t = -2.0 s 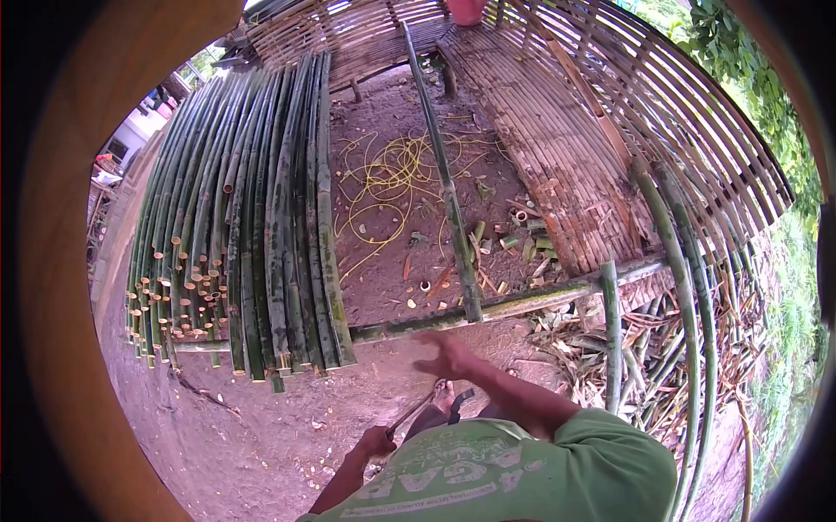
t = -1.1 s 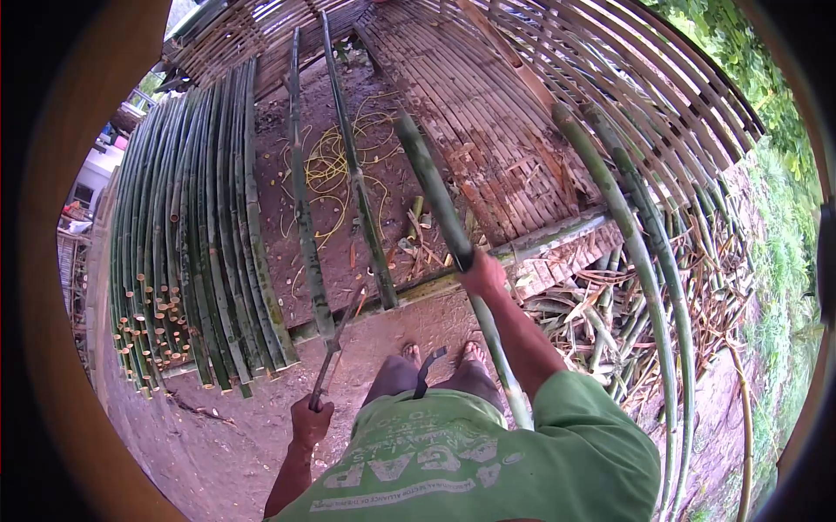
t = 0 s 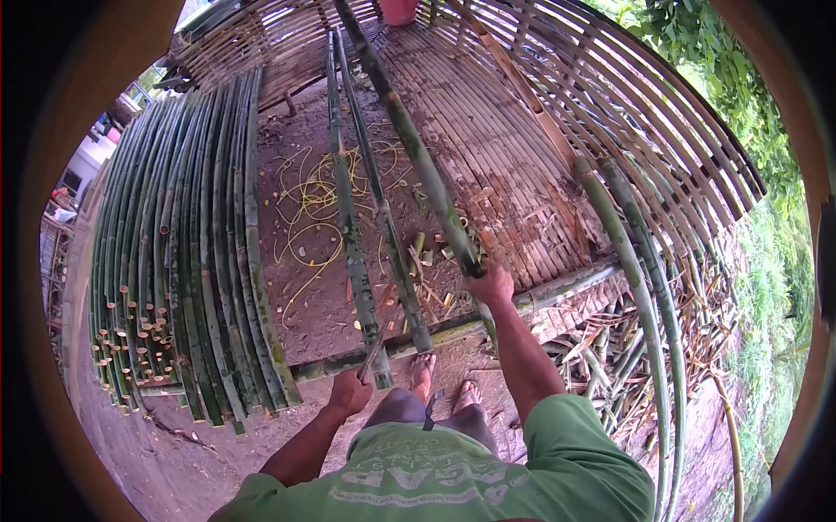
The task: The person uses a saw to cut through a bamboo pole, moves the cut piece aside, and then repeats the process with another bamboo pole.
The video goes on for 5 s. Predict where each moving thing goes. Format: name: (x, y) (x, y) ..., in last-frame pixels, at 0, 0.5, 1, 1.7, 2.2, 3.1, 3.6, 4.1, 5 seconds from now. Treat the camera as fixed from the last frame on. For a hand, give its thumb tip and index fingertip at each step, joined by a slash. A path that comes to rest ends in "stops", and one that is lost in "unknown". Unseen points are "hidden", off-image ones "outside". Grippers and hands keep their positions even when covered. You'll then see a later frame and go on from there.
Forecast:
bow saw with orange blade: (372, 354) (381, 352) (370, 355) (363, 337) (429, 337) (435, 347) (442, 365) (455, 387) (501, 381)
green bamboo pole: (431, 183) (428, 225) (450, 212) (456, 205) (446, 254) (443, 242) (441, 248) (474, 296) (487, 314)
left hand: (370, 384)/(363, 384) (370, 383)/(366, 379) (357, 385)/(352, 381) (348, 385)/(338, 383) (380, 385)/(365, 383) (373, 373)/(368, 371) (383, 382)/(379, 380) (388, 412)/(381, 411) (452, 402)/(448, 401)
right hand: (467, 281)/(482, 267) (479, 404)/(491, 395) (495, 408)/(520, 386) (532, 384)/(539, 372) (474, 386)/(490, 379) (477, 338)/(481, 354) (469, 377)/(486, 373) (493, 395)/(495, 392) (487, 406)/(488, 403)

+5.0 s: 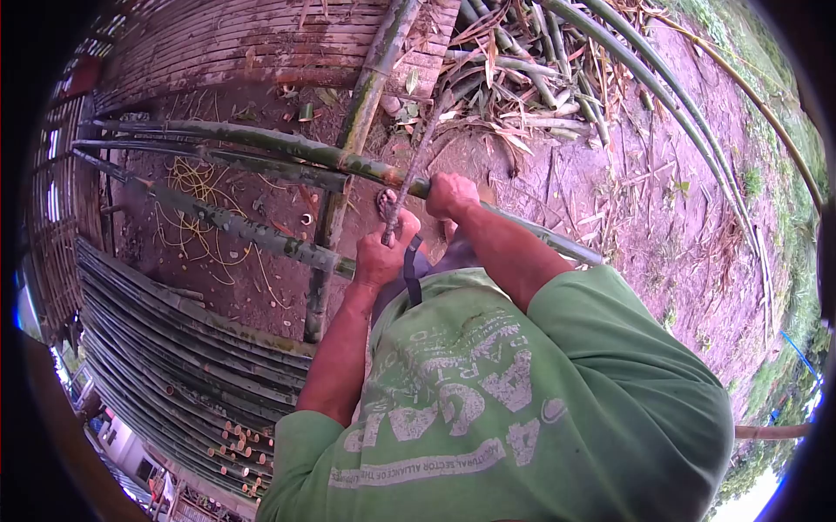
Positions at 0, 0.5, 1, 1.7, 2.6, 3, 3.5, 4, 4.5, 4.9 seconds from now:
bow saw with orange blade: (414, 167) (404, 198) (406, 180) (419, 158) (419, 157) (386, 243) (385, 249) (415, 202) (435, 222) (384, 198)
green bamboo pole: (290, 145) (301, 153) (292, 151) (289, 150) (296, 154) (295, 154) (288, 155) (291, 152) (253, 138) (253, 138)
short green bamboo piece: hidden hidden hidden hidden hidden hidden hidden hidden (496, 186) (658, 46)
left hand: (394, 234)/(390, 237) (379, 278)/(378, 276) (388, 261)/(384, 264) (393, 238)/(392, 237) (395, 237)/(391, 242) (372, 305)/(366, 307) (369, 321)/(365, 324) (394, 280)/(393, 274) (410, 290)/(403, 294) (374, 306)/(367, 316)
right hand: (439, 197)/(440, 192) (438, 201)/(439, 195) (440, 203)/(439, 195) (439, 201)/(438, 195) (439, 204)/(438, 197) (437, 204)/(436, 196) (436, 206)/(435, 199) (439, 204)/(441, 197) (502, 199)/(503, 194) (605, 24)/(603, 19)

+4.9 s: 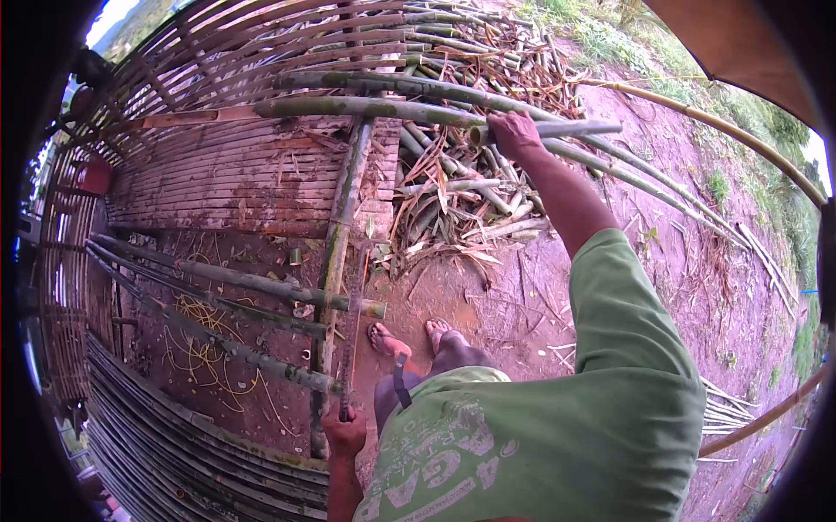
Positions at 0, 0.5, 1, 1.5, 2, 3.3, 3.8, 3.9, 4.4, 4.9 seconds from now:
bow saw with orange blade: (353, 326) (333, 377) (269, 457) (279, 489) (280, 493) (268, 474) (261, 478) (265, 480) (240, 497) (276, 436)
green bamboo pole: (255, 282) (255, 282) (216, 364) (224, 357) (210, 394) hidden hidden hidden hidden hidden
mottled green bamboo pole: (216, 339) (216, 339) (216, 339) (216, 339) (216, 339) (211, 336) (218, 372) (223, 380) (219, 475) hidden
left hand: (355, 410)/(350, 418) (373, 454)/(370, 464) (335, 505)/(337, 516) (339, 520)/outside outside (327, 508)/(330, 518) (324, 520)/outside (326, 521)/outside outside (333, 491)/(334, 505)
right hand: (498, 134)/(496, 129) (393, 278)/(397, 249) (332, 437)/(342, 428) (359, 412)/(354, 388) (366, 401)/(361, 384) (382, 403)/(380, 380) (390, 361)/(385, 346) (391, 358)/(383, 343) (339, 514)/(332, 504) (421, 322)/(422, 304)

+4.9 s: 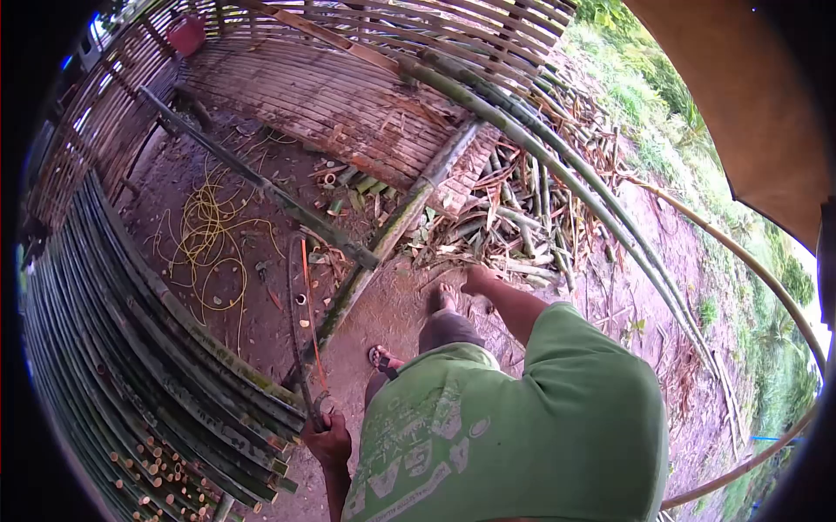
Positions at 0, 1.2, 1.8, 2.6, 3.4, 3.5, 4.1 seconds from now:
bow saw with orange blade: (302, 326) (346, 254) (296, 254) (303, 273) (297, 309) (290, 309) (283, 335)
thin dark green bamboo pole: (268, 189) (268, 189) (268, 189) (268, 189) (274, 195) (269, 193) (244, 207)
long thick green bamboo pole: (568, 176) (454, 195) (275, 115) (339, 143) stops
left hand: (334, 413)/(328, 430) (378, 296)/(376, 305) (324, 312)/(321, 322) (336, 323)/(332, 334) (346, 368)/(342, 381) (334, 368)/(331, 383) (334, 389)/(330, 393)
right hand: (463, 291)/(467, 278) (534, 240)/(532, 226) (264, 104)/(271, 86) (451, 264)/(453, 238) (401, 290)/(400, 268) (402, 289)/(402, 266) (347, 286)/(347, 260)

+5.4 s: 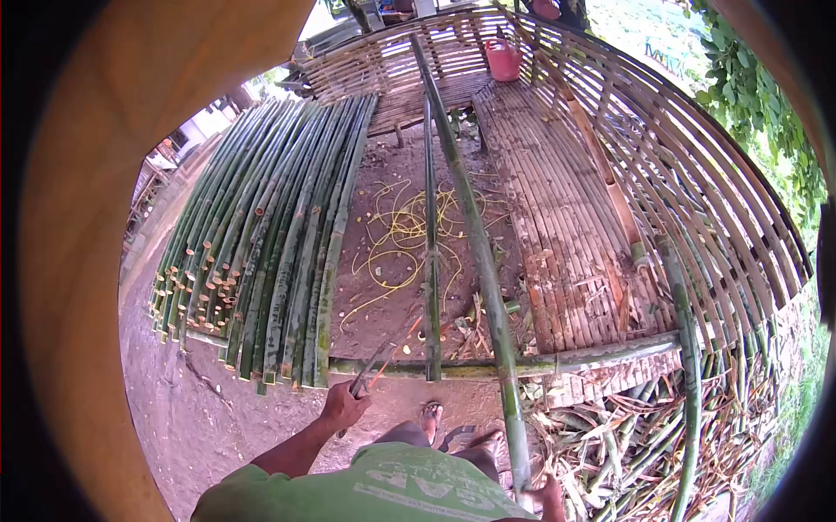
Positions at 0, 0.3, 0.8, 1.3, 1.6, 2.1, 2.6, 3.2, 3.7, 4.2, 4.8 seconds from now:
bow saw with orange blade: (381, 352) (386, 356) (388, 321) (375, 335) (374, 331) (366, 320) (441, 371) (398, 381) (433, 407) (465, 436) (462, 448)
long thick green bamboo pole: (481, 254) (478, 285) (473, 278) (467, 274) (456, 290) (444, 309) (442, 308) (443, 312) (462, 332) (472, 366) (467, 353)
left hand: (369, 400)/(357, 398) (376, 396)/(362, 395) (368, 371)/(358, 370) (370, 364)/(363, 361) (369, 360)/(362, 356) (347, 358)/(333, 355) (411, 377)/(406, 380) (341, 384)/(332, 384) (377, 408)/(366, 408) (414, 441)/(405, 438) (422, 455)/(415, 452)
right hand: (522, 492)/(546, 475) (501, 514)/(514, 508) (493, 500)/(507, 494) (485, 476)/(509, 469) (468, 457)/(488, 453) (448, 456)/(467, 453) (445, 457)/(460, 455) (444, 452)/(460, 448) (457, 487)/(472, 481) (451, 496)/(466, 489) (454, 451)/(469, 445)

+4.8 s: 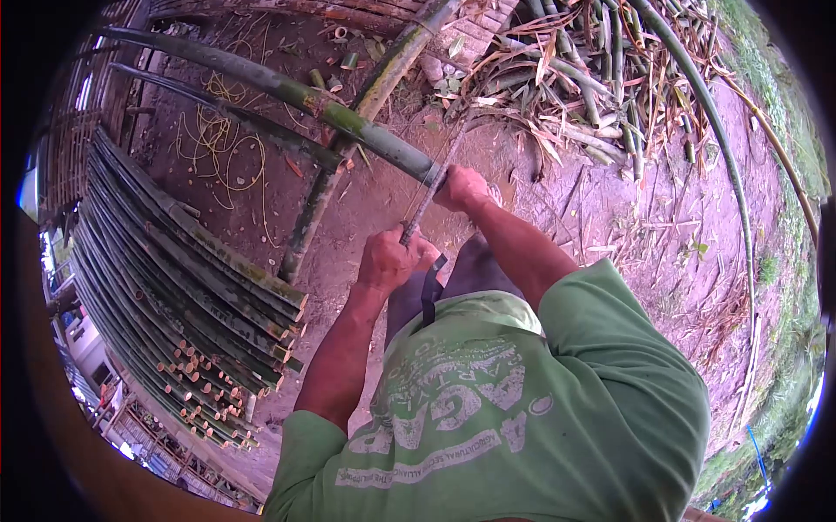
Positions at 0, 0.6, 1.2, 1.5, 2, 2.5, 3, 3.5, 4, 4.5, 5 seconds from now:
bow saw with orange blade: (436, 180) (431, 181) (437, 172) (413, 218) (411, 234) (414, 224) (407, 238) (400, 246) (403, 231) (406, 236) (418, 253)
long thick green bamboo pole: (313, 103) (312, 109) (315, 109) (314, 110) (312, 121) (304, 125) (298, 133) (298, 141) (293, 148) (305, 132) (284, 115)
left hand: (414, 235)/(406, 240) (413, 229)/(406, 233) (420, 214)/(412, 220) (390, 285)/(381, 287) (393, 299)/(383, 304) (399, 285)/(388, 287) (394, 301)/(384, 300) (387, 315)/(378, 318) (392, 300)/(382, 295) (392, 301)/(382, 302) (403, 326)/(388, 332)
right hand: (443, 196)/(448, 176) (437, 195)/(442, 185) (436, 197)/(445, 188) (439, 193)/(444, 188) (433, 203)/(441, 190) (432, 206)/(442, 194) (424, 206)/(438, 192) (427, 209)/(438, 196) (426, 210)/(433, 197) (438, 194)/(447, 183) (463, 211)/(468, 182)

